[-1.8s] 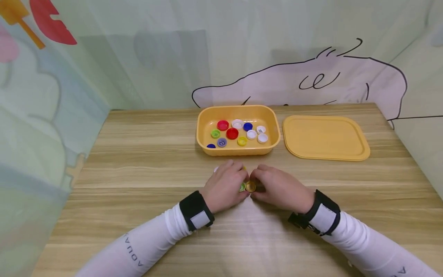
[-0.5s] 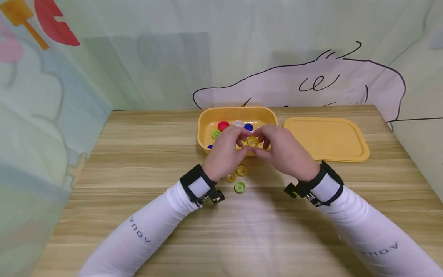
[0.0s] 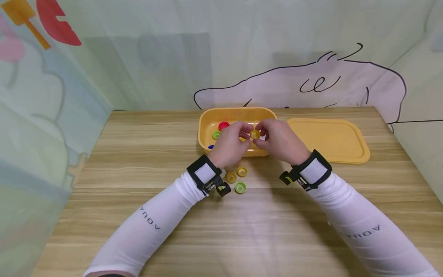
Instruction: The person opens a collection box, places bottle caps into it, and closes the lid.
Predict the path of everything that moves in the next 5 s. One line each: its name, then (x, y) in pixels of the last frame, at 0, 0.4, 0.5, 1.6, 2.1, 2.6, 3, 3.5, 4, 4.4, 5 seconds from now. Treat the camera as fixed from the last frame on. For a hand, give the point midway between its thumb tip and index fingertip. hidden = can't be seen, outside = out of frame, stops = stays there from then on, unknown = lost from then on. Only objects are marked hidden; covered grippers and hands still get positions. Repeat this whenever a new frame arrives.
gold bottle cap: (255, 134) (256, 145) stops
green bottle cap: (240, 188) (240, 188) (240, 188) (240, 188) (241, 187) (240, 188) (239, 185) (238, 165) (236, 139) (235, 135) (233, 145)
left hand: (256, 135) (255, 134) (254, 134) (240, 188) (241, 189) (243, 191) (242, 187) (241, 166) (238, 139) (236, 132) (235, 132)
right hand: (259, 137) (262, 137) (262, 137) (248, 188) (246, 189) (244, 191) (243, 188) (242, 169) (240, 144) (239, 137) (242, 138)

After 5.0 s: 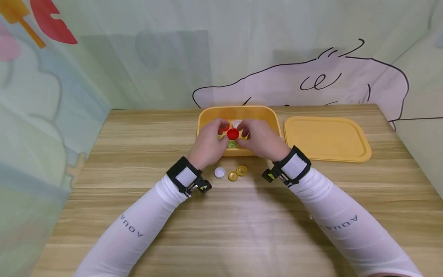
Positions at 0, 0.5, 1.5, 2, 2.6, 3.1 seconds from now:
gold bottle cap: (242, 170) (242, 170) (241, 169) (243, 171) (245, 163) (245, 136)
left hand: (234, 131) (241, 149) (245, 173) (244, 174) (248, 165) (250, 138)
right hand: (241, 137) (243, 152) (249, 172) (248, 173) (249, 166) (250, 142)

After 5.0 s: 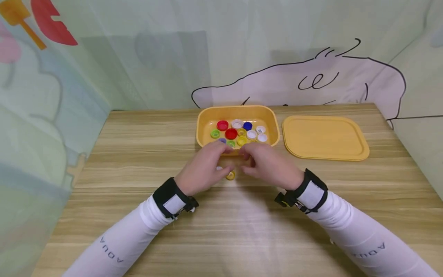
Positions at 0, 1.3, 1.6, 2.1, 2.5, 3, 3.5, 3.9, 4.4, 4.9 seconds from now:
gold bottle cap: (230, 175) (230, 174) (231, 173) (224, 154) (214, 136) (208, 130) (208, 141) stops
left hand: (238, 160) (233, 175) (233, 175) (228, 157) (218, 136) (212, 130) (210, 129) (209, 132) (215, 153) (222, 172)
right hand: (244, 163) (234, 176) (234, 176) (229, 157) (220, 138) (213, 132) (216, 132) (217, 136) (222, 156) (225, 172)

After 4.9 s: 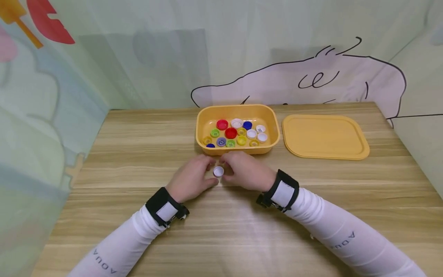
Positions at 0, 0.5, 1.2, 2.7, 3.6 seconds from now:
white bottle cap: (218, 171) (218, 170) (221, 169) (253, 114) hidden
left hand: (222, 172) (222, 173) (225, 171) (254, 118) (252, 117)
right hand: (225, 172) (223, 173) (224, 172) (257, 117) (259, 117)

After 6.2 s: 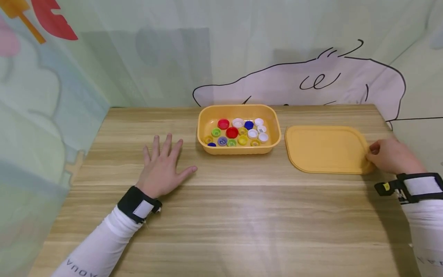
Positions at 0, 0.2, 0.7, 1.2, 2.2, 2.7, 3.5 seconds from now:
yellow plastic lid: (328, 149) (326, 160) (305, 181) (267, 189) (249, 187) (247, 189) (247, 172)
right hand: (372, 152) (368, 159) (345, 174) (310, 180) (293, 180) (292, 181) (294, 173)

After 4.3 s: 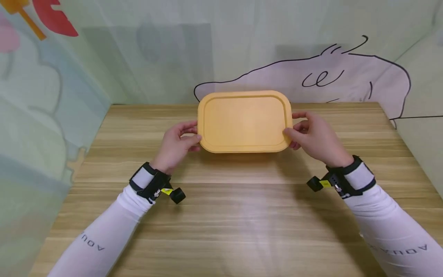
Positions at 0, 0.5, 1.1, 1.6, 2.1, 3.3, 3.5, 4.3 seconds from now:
yellow plastic lid: hidden (242, 116) (240, 121) (240, 122) (240, 123) (244, 135) (244, 139) (246, 143)
yellow plastic box: hidden (241, 129) (241, 129) (241, 129) (240, 129) (244, 140) (244, 144) (246, 147)

